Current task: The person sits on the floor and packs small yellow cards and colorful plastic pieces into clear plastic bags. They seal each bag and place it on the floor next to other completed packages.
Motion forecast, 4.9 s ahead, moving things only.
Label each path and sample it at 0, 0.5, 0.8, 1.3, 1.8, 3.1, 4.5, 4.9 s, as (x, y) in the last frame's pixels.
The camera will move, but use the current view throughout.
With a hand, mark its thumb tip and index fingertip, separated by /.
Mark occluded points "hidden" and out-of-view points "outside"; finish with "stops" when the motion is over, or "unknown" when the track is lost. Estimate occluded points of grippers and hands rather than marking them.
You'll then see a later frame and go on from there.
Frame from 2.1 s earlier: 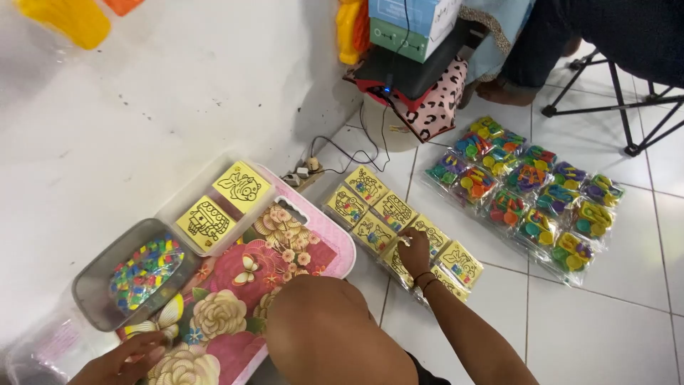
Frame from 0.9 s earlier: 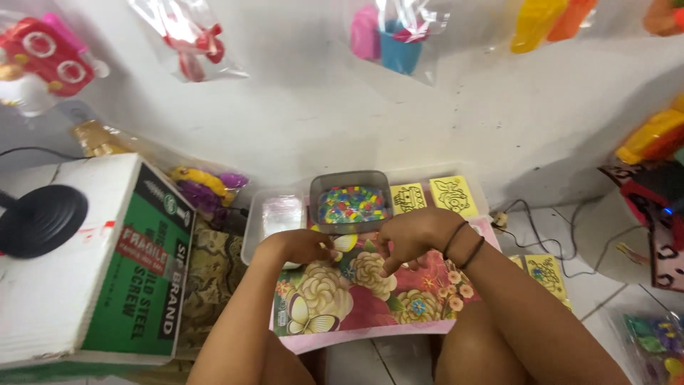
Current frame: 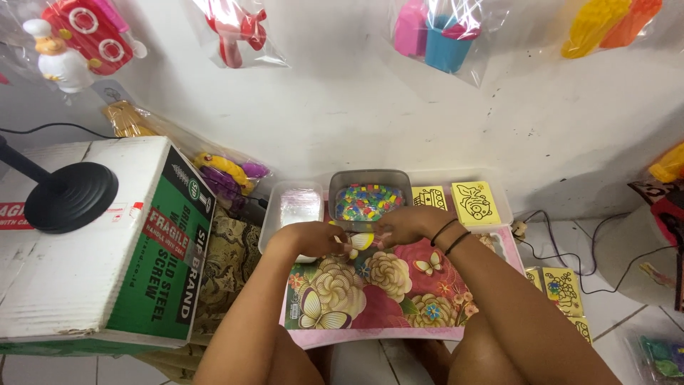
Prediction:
small clear plastic bag: hidden hidden hidden hidden hidden (297, 214) (307, 213) (337, 218)
left hand: (347, 248)/(343, 244) (337, 251)/(337, 247) (338, 252)/(339, 246) (332, 251)/(332, 246) (326, 247)/(328, 244) (277, 249)/(290, 263) (317, 218)/(315, 218) (322, 219)/(322, 221)

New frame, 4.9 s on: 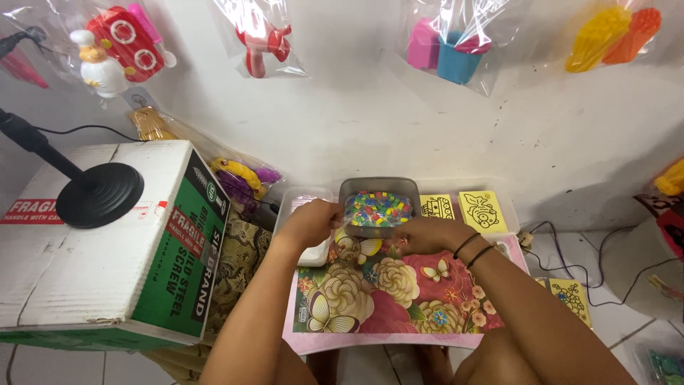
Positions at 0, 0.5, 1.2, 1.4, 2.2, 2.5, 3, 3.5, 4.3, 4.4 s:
small clear plastic bag: (347, 222) (362, 220) (365, 220) (366, 221) (379, 215) (385, 210) (387, 211) (396, 222) (399, 211) (399, 213)
left hand: (333, 223)/(333, 226) (343, 223)/(339, 226) (344, 224)/(342, 226) (345, 225)/(342, 226) (367, 218)/(376, 217) (355, 212)/(355, 208) (370, 225)/(361, 192) (384, 235)/(380, 235) (379, 231)/(373, 227) (380, 230)/(373, 229)
right hand: (400, 254)/(397, 245) (401, 253)/(396, 245) (402, 254)/(400, 248) (402, 254)/(399, 245) (396, 243)/(390, 234) (420, 219)/(417, 215) (422, 224)/(418, 218) (414, 225)/(414, 221) (424, 205)/(424, 199) (421, 207)/(420, 202)

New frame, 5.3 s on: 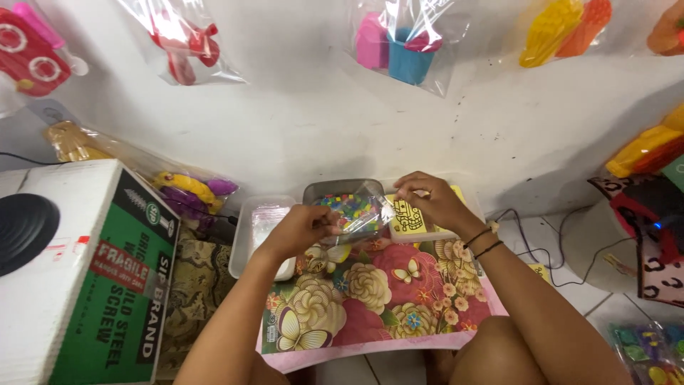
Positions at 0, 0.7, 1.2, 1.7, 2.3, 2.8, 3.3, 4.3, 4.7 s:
yellow fish picture card: (454, 199) (441, 203) (437, 178) (405, 183) (390, 203) (392, 204) (379, 215) (371, 216) (363, 210)
small clear plastic bag: (361, 214) (356, 220) (356, 215) (350, 213) (350, 215) (349, 217) (359, 221) (370, 233) (358, 221)
left hand: (338, 236)/(333, 230) (329, 237)/(326, 234) (332, 235)/(325, 231) (327, 229)/(322, 228) (328, 229)/(326, 227) (327, 228)/(325, 227) (333, 232)/(332, 230) (346, 227)/(347, 224) (337, 221)/(334, 220)
right hand: (401, 192)/(399, 198) (438, 221)/(446, 212) (467, 180)/(455, 173) (439, 171)/(420, 162) (419, 186)/(398, 181) (420, 186)/(401, 182) (392, 207)/(387, 202) (398, 212)/(384, 197) (400, 191)/(393, 171)

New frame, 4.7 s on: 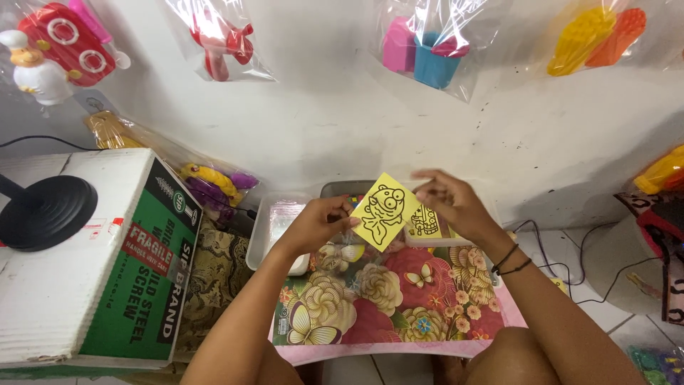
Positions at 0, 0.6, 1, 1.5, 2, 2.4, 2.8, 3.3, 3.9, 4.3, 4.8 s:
yellow fish picture card: (384, 212) (431, 198) (419, 216) (415, 227) (413, 236) (412, 231) (408, 236) (400, 246) (389, 219) (381, 228) (378, 235)
small clear plastic bag: (376, 222) (374, 221) (375, 221) (373, 222) (372, 230) (369, 223) (369, 223) (388, 236) (382, 221) (381, 225) (383, 232)
left hand: (356, 222)/(353, 220) (352, 227)/(352, 221) (355, 232)/(351, 225) (357, 229)/(356, 226) (356, 223)/(356, 225) (353, 225)/(349, 225) (354, 222)/(351, 222) (364, 231)/(364, 229) (357, 220)/(357, 216) (360, 223)/(361, 217) (354, 238)/(358, 232)
right hand: (420, 195)/(414, 175) (440, 181)/(449, 150) (417, 200)/(414, 185) (407, 214)/(400, 200) (404, 218)/(397, 212) (407, 211)/(399, 203) (401, 219)/(393, 212) (394, 233)/(390, 214) (401, 216)/(400, 222) (393, 223)/(399, 231) (385, 231)/(390, 226)

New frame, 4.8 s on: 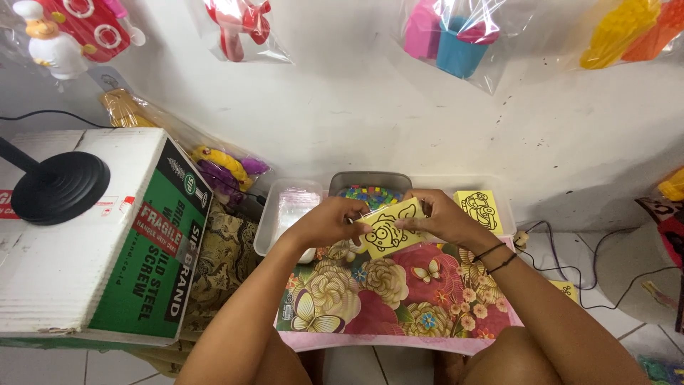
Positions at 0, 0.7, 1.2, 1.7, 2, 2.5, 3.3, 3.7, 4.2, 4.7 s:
yellow fish picture card: (390, 228) (388, 228) (384, 229) (384, 226) (384, 227) (376, 234) (337, 224) (315, 223) stops
small clear plastic bag: (395, 225) (397, 224) (395, 226) (395, 223) (395, 223) (390, 228) (354, 219) (331, 217) stops
left hand: (366, 230)/(370, 223) (368, 231)/(370, 218) (365, 228)/(368, 218) (367, 228)/(369, 219) (369, 227)/(370, 218) (371, 231)/(371, 217) (332, 223)/(336, 205) (309, 220)/(311, 207) stops
right hand: (398, 224)/(403, 220) (405, 224)/(405, 216) (407, 233)/(403, 223) (404, 225)/(410, 223) (400, 225)/(408, 223) (398, 231)/(406, 230) (402, 207)/(394, 204) (395, 223)/(397, 219) (381, 241)/(396, 233) (398, 228)/(401, 220)

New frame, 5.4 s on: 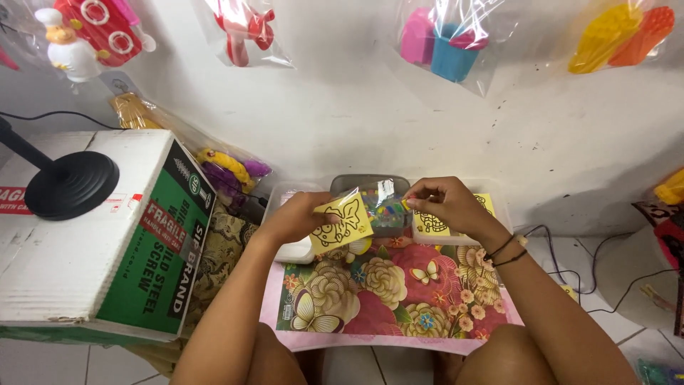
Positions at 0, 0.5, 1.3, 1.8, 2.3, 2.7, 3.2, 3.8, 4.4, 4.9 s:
yellow fish picture card: (341, 222) (366, 233) (368, 235) (372, 242) (378, 254) (380, 246) (382, 242) (381, 244) (380, 241) (356, 235)
small clear plastic bag: (357, 216) (378, 227) (378, 229) (384, 236) (390, 248) (395, 241) (395, 237) (392, 239) (391, 236) (370, 230)
bunch of small colorful plastic pieces: (406, 203) (411, 206) (374, 221) (370, 228) (373, 240) (375, 230) (368, 224) (367, 229) (363, 223) (348, 219)
left hand: (334, 221)/(336, 210) (362, 235)/(364, 223) (358, 234)/(364, 226) (365, 238)/(374, 227) (363, 248)/(373, 234) (360, 236)/(369, 222) (359, 236)/(368, 220) (360, 237)/(370, 219) (356, 233)/(366, 215) (339, 233)/(344, 218)
right hand: (412, 204)/(407, 202) (415, 208)/(413, 205) (389, 215)/(394, 193) (384, 229)/(391, 222) (393, 234)/(392, 235) (394, 226)/(388, 223) (385, 224)/(387, 220) (385, 229)/(385, 225) (384, 218)/(385, 218) (391, 211)/(389, 205)

